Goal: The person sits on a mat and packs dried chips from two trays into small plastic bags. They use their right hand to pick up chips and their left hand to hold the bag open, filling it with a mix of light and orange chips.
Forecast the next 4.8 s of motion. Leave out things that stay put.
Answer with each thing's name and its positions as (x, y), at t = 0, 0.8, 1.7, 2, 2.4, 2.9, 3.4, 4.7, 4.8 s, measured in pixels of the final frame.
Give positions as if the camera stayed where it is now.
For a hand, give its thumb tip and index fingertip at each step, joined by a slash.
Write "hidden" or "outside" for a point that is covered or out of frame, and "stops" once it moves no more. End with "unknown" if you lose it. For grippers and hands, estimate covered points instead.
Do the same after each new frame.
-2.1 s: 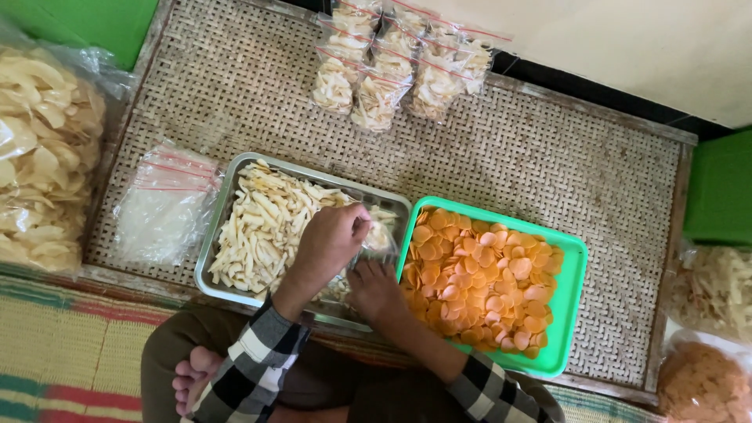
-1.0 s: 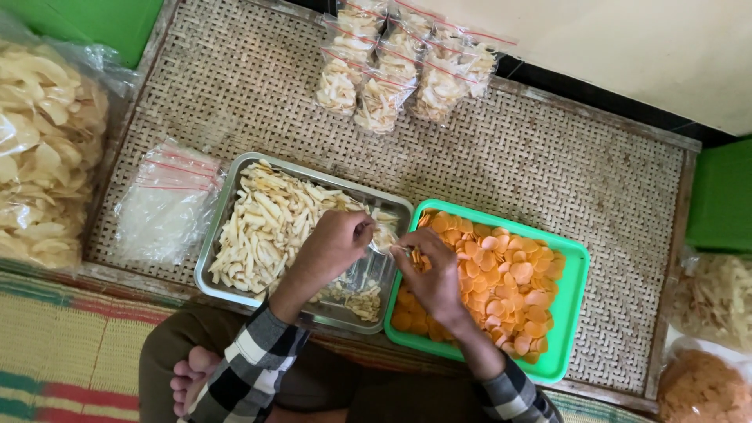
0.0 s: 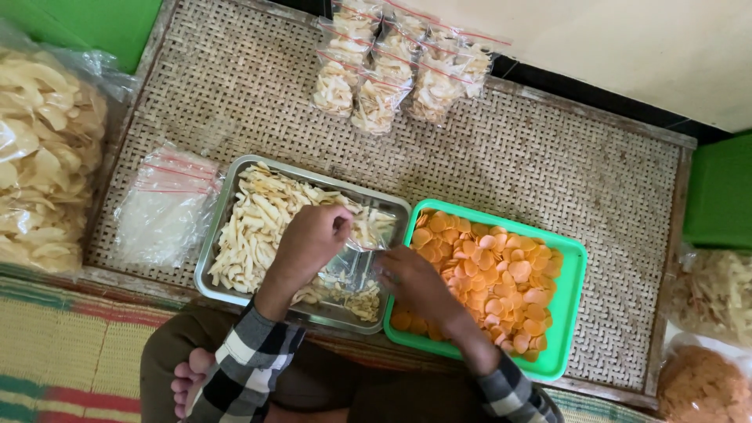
small clear zip bag of pale chips: (365, 231) (379, 217) (378, 231) (376, 233) (375, 237) (375, 240) (373, 246) (379, 228) (380, 234)
pinch of pale chips: hidden hidden hidden (379, 270) (383, 242) hidden hidden hidden hidden
left hand: (354, 226)/(353, 229) (359, 210)/(363, 203) (357, 231)/(363, 220) (367, 234)/(363, 222) (371, 245)/(367, 228) (369, 244)/(368, 232) (360, 242)/(358, 246) (356, 223)/(359, 218) (362, 225)/(363, 223)
right hand: (378, 281)/(373, 268) (368, 282)/(367, 285) (367, 288)/(370, 304) (378, 283)/(373, 267) (384, 253)/(384, 240) (388, 253)/(385, 244) (394, 249)/(389, 242) (377, 268)/(374, 250) (374, 278)/(369, 257)

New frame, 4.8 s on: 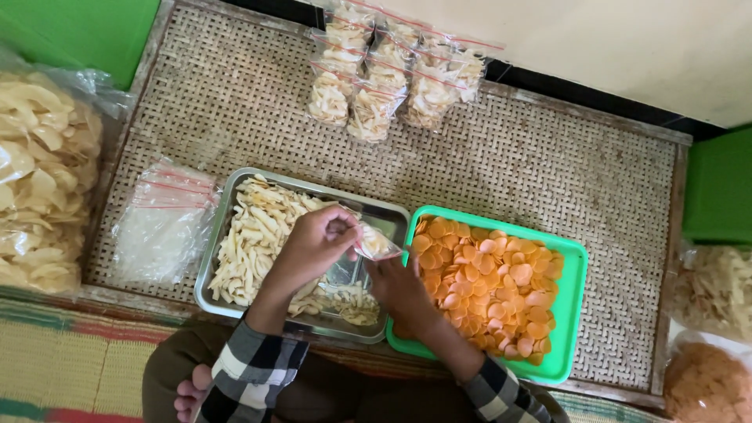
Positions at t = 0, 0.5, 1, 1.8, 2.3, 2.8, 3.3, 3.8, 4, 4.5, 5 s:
small clear zip bag of pale chips: (375, 243) (380, 250) (377, 246) (378, 247) (377, 246) (388, 250) (385, 261) (380, 259) (380, 255) (373, 242) (376, 237)
left hand: (356, 235)/(357, 233) (368, 243)/(368, 243) (366, 242)/(364, 237) (370, 235)/(367, 245) (372, 239)/(373, 248) (381, 247)/(375, 249) (377, 250)/(376, 256) (368, 248)/(363, 252) (366, 243)/(363, 250) (360, 233)/(353, 245) (357, 231)/(350, 243)
right hand: (372, 286)/(365, 265) (376, 301)/(367, 289) (376, 305)/(370, 300) (396, 248)/(398, 242) (382, 244)/(387, 245) (397, 264)/(395, 263) (388, 274)/(385, 276) (393, 272)/(390, 269) (421, 278)/(396, 274) (366, 302)/(360, 301) (350, 302)/(337, 282)

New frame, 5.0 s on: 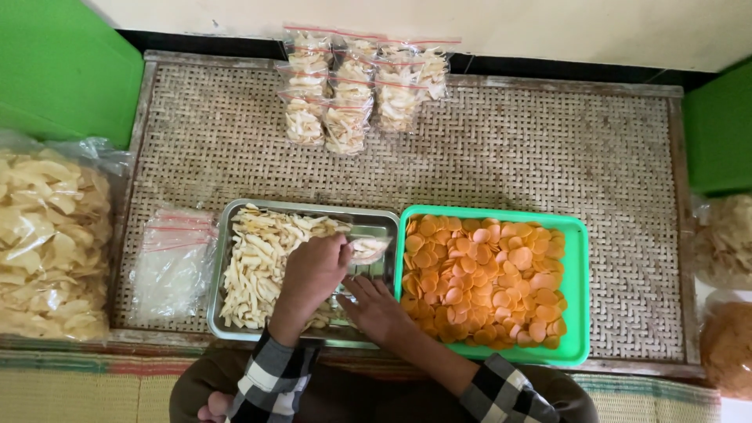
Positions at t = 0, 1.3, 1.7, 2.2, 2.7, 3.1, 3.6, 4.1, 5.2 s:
right hand: (357, 315)/(341, 297) (347, 315)/(338, 305) (372, 260)/(364, 259) (370, 260)/(367, 251) (364, 319)/(348, 309) (356, 317)/(343, 308) (357, 314)/(340, 304) (371, 308)/(361, 302) (363, 296)/(359, 288)

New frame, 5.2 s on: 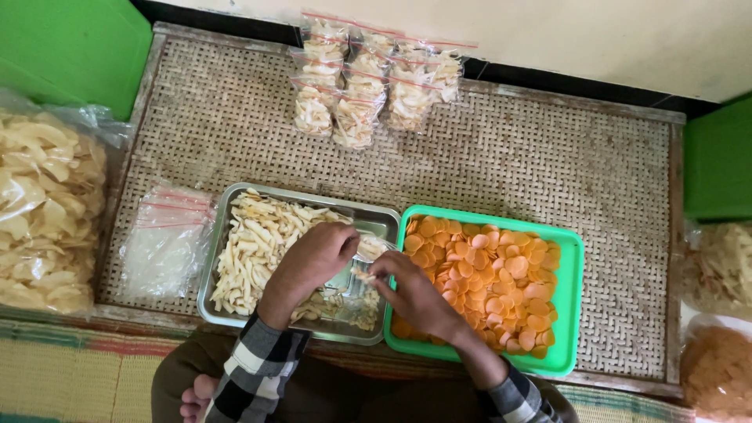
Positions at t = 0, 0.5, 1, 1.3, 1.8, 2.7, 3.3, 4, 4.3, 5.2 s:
pinch of pale chips: (362, 274) (374, 250) hidden hidden hidden hidden hidden hidden hidden hidden
left hand: (358, 244)/(353, 253) (357, 246)/(353, 259) (355, 248)/(348, 260) (354, 250)/(347, 262) (353, 245)/(352, 248) (349, 237)/(350, 240) (350, 237)/(351, 238) (352, 248)/(354, 253) (345, 240)/(342, 246) (347, 244)/(344, 254)
right hand: (371, 288)/(369, 280) (379, 256)/(380, 250) (374, 256)/(374, 252) (372, 260)/(373, 255) (332, 310)/(336, 303) (341, 313)/(340, 311) (350, 302)/(342, 297) (365, 261)/(363, 253) (352, 293)/(348, 289) (317, 296)/(313, 281)

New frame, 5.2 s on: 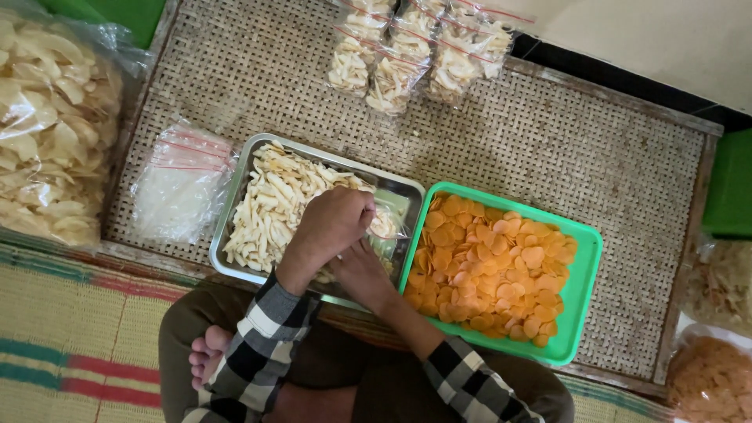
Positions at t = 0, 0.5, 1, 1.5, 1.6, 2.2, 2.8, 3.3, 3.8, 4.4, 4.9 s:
right hand: (329, 268)/(327, 253) (375, 271)/(375, 275) (399, 235)/(399, 242) (388, 259)/(386, 237) (389, 260)/(386, 240) (352, 299)/(349, 285) (348, 265)/(344, 258) (400, 253)/(390, 243) (394, 238)/(388, 230) (336, 293)/(323, 277) (360, 285)/(355, 278)

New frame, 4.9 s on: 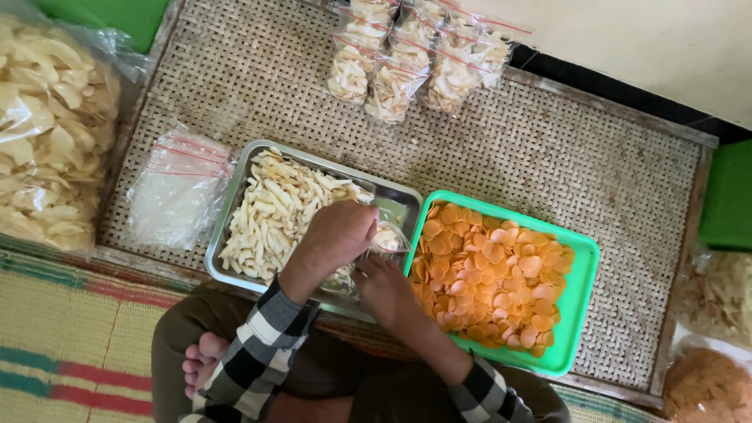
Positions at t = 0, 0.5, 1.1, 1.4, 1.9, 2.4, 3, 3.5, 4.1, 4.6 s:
left hand: (374, 223)/(370, 230) (370, 230)/(368, 237) (376, 225)/(379, 232) (374, 230)/(377, 229) (385, 221)/(384, 224) (385, 222)/(385, 227) (387, 221)/(381, 230) (385, 223)/(383, 227) stops
right hand: (360, 289)/(355, 282) (406, 252)/(395, 245) (417, 247)/(414, 237) (393, 242)/(403, 238) (412, 232)/(420, 233) (350, 279)/(341, 262) (362, 271)/(361, 271) (415, 254)/(414, 251) (423, 252)/(424, 252) (406, 246)/(404, 240)

